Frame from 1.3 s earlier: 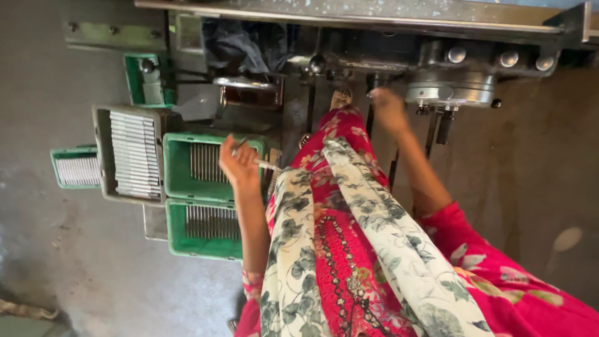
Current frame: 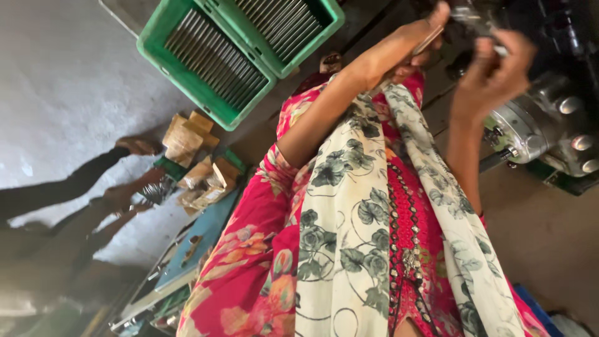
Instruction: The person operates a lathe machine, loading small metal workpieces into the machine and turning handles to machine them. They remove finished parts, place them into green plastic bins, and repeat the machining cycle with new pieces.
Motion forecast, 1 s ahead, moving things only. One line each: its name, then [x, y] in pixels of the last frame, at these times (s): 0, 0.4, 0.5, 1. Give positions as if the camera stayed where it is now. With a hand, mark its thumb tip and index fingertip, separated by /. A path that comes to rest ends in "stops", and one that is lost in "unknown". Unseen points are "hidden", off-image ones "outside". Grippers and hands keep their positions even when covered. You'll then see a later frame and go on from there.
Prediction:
small steel rod: [496, 48] [503, 91] [491, 98] [473, 99]
right hand: [492, 37]/[498, 34] [507, 97]/[510, 94] [496, 104]/[500, 100] [480, 105]/[481, 103]

